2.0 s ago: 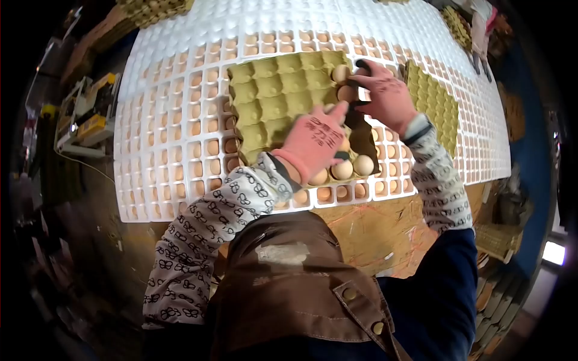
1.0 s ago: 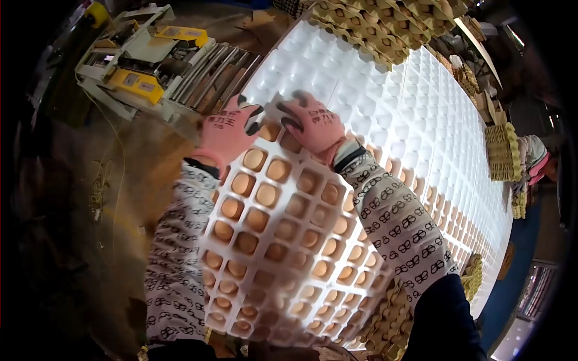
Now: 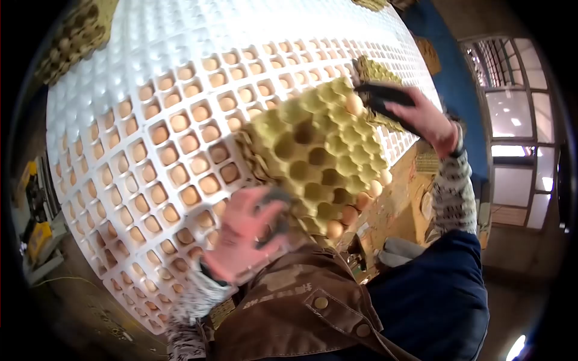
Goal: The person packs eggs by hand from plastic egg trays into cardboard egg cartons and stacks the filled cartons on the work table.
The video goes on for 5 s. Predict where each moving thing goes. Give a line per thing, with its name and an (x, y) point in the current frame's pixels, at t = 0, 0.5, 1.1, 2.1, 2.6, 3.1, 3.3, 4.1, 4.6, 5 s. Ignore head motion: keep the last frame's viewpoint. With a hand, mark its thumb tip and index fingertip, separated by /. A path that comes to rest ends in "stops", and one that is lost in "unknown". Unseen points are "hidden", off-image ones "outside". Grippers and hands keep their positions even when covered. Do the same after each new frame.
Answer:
green cardboard egg tray: (318, 158) (318, 158) (318, 158) (318, 158) (318, 158) (324, 150) (373, 108) (390, 88) stops
handful of eggs: hidden (341, 248) (352, 194) (129, 69) (165, 47) hidden hidden hidden hidden hidden
handful of eggs: hidden (409, 165) (382, 114) (190, 44) hidden hidden hidden hidden hidden hidden
handful of eggs: hidden hidden hidden hidden hidden hidden hidden (257, 146) (297, 105) (251, 110)
handful of eggs: hidden hidden hidden hidden hidden hidden hidden (345, 98) (339, 91) (317, 99)
left hand: (279, 237)/(278, 198) (352, 242)/(344, 229) (351, 215)/(352, 188) (131, 70)/(125, 63) (158, 36)/(157, 29) (215, 176)/(211, 158) (259, 149)/(250, 127) (268, 126)/(263, 117) (312, 108)/(301, 84) (243, 106)/(249, 98)
right hand: (378, 105)/(366, 92) (417, 167)/(407, 154) (383, 126)/(384, 103) (177, 31)/(176, 35) (225, 18)/(223, 4) (390, 150)/(387, 135) (430, 129)/(430, 115) (348, 101)/(335, 80) (347, 96)/(331, 72) (329, 104)/(316, 90)

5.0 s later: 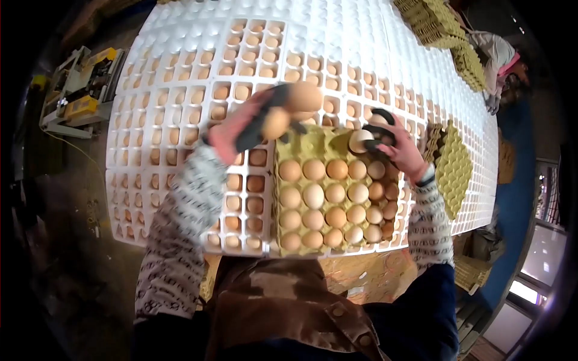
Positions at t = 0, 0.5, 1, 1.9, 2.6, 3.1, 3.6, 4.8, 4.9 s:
handful of eggs: (293, 108) (168, 48) (165, 28) hidden hidden hidden hidden hidden hidden
handful of eggs: (367, 135) (227, 31) (205, 17) hidden hidden hidden hidden hidden hidden
handful of eggs: hidden hidden hidden (293, 170) (290, 192) (210, 147) (122, 56) hidden hidden
handful of eggs: hidden hidden hidden (341, 169) (379, 177) (335, 154) (156, 37) hidden hidden
handful of pale eggs: hidden hidden hidden hidden hidden hidden hidden (315, 194) (339, 193)
left hand: (285, 100)/(299, 98) (157, 44)/(175, 41) (171, 23)/(170, 19) (289, 184)/(301, 154) (296, 207)/(302, 173) (185, 133)/(216, 140) (114, 52)/(125, 52) (294, 157)/(312, 133) (350, 198)/(364, 172)
right hand: (375, 146)/(371, 127) (227, 38)/(229, 27) (200, 16)/(199, 8) (352, 182)/(347, 148) (373, 196)/(367, 168) (342, 139)/(328, 146) (157, 47)/(154, 37) (404, 194)/(422, 175) (394, 197)/(413, 176)

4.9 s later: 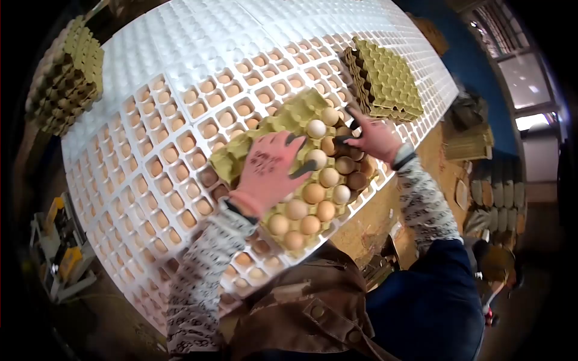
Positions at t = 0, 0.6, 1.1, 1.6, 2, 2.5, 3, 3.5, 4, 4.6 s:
handful of pale eggs: (291, 176) (319, 126) (278, 190) (175, 81) (182, 60) hidden hidden hidden hidden hidden
handful of eggs: (343, 134) (340, 116) (326, 134) (223, 48) (217, 39) hidden hidden hidden hidden hidden
handful of eggs: hidden hidden hidden hidden hidden (286, 174) (328, 194) (320, 211) (309, 131) (243, 33)
handful of eggs: hidden hidden hidden hidden hidden (336, 124) (375, 143) (384, 138) (365, 111) (268, 33)
left hand: (304, 172)/(298, 142) (323, 131)/(306, 117) (289, 208)/(276, 183) (168, 78)/(176, 79) (188, 61)/(182, 58) (186, 123)/(184, 103) (333, 195)/(321, 174) (336, 215)/(320, 189) (310, 122)/(300, 124) (245, 34)/(232, 31)
right hand: (348, 140)/(350, 109) (346, 120)/(328, 101) (344, 148)/(326, 133) (229, 55)/(223, 45) (204, 36)/(201, 35) (269, 38)/(261, 38) (377, 146)/(361, 129) (385, 153)/(362, 136) (367, 100)/(356, 108) (261, 28)/(256, 31)

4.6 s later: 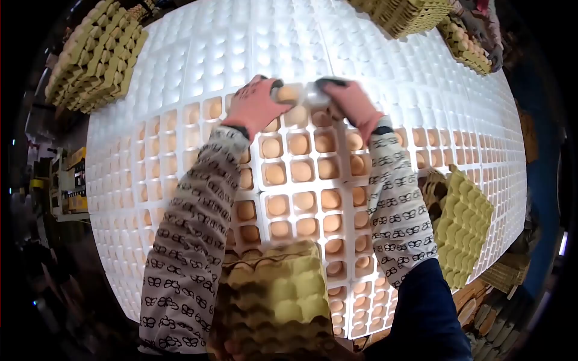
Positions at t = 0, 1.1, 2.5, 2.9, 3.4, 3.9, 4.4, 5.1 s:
green cardboard egg tray: (271, 305) (271, 305) (271, 305) (271, 305) (271, 305) (271, 305) (364, 299) hidden
handful of eggs: hidden (231, 359) (119, 243) (176, 89) (210, 61) hidden hidden hidden
handful of eggs: hidden outside (234, 220) (218, 80) (227, 66) hidden hidden hidden
left hand: (289, 97)/(276, 81) outside/(236, 348) (112, 243)/(129, 213) (176, 77)/(185, 76) (212, 49)/(215, 43) (156, 277)/(161, 265) outside (416, 278)/(410, 259)
right hand: (320, 92)/(316, 90) outside (224, 208)/(231, 208) (219, 74)/(226, 66) (230, 66)/(230, 50) (357, 285)/(353, 259) (431, 341)/(450, 314) (469, 253)/(463, 244)

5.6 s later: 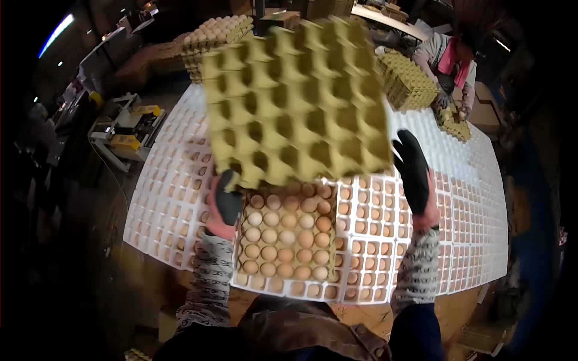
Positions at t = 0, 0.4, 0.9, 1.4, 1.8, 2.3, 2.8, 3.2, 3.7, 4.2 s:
stack of empty cardboard trays: (296, 106) (196, 156) stops
cardboard tray of eggs: (287, 233) (287, 229) (323, 231) (386, 214) stops
handful of eggs: hidden (272, 198) (272, 198) (272, 198) (360, 181) (366, 152) (373, 143) (367, 129) (380, 134) hidden
handful of eggs: hidden (340, 200) (340, 200) (340, 200) (421, 180) (417, 168) (401, 147) (406, 139) (390, 141) hidden
left hand: (234, 183)/(239, 171) (197, 224)/(201, 213) (277, 234)/(275, 224) (352, 201)/(346, 194) (361, 182)/(359, 174) (374, 163)/(373, 149) (376, 143)/(374, 141) (368, 126)/(365, 129) (385, 132)/(384, 127) (378, 188)/(380, 174)
right hand: (415, 185)/(416, 161) (336, 230)/(335, 226) (360, 239)/(362, 230) (420, 215)/(419, 210) (424, 182)/(419, 174) (419, 171)/(411, 160) (403, 147)/(398, 149) (399, 134)/(396, 130) (409, 146)/(408, 140) (416, 191)/(412, 177)

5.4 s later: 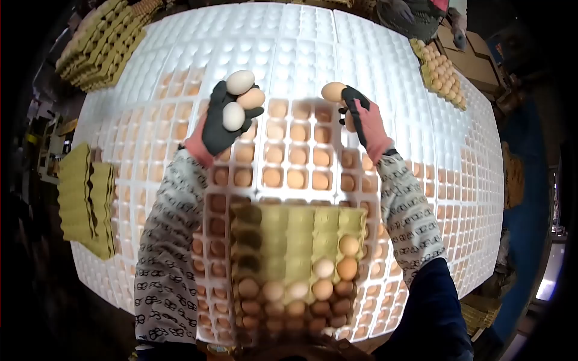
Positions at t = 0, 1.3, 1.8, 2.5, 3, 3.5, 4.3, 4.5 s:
handful of eggs: hidden (326, 265) (297, 291) (269, 260) (221, 82) (221, 72) hidden hidden
handful of eggs: (348, 255) (357, 251) (353, 289) (383, 260) (256, 82) (237, 74) hidden hidden
handful of eggs: hidden hidden hidden (249, 289) (249, 289) (249, 290) (249, 291) (212, 292)
handful of eggs: hidden hidden hidden (274, 292) (274, 292) (275, 293) (278, 294) (333, 313)
left hand: (246, 108)/(248, 94) (325, 279)/(336, 251) (301, 304)/(300, 283) (270, 263)/(280, 238) (217, 72)/(225, 78) (216, 58)/(218, 51) (248, 301)/(257, 281) (229, 309)/(229, 293)
right hand: (346, 105)/(343, 96) (358, 256)/(354, 226) (348, 278)/(355, 256) (393, 239)/(372, 238) (260, 84)/(254, 68) (242, 76)/(237, 60) (284, 310)/(276, 286) (321, 317)/(312, 297)

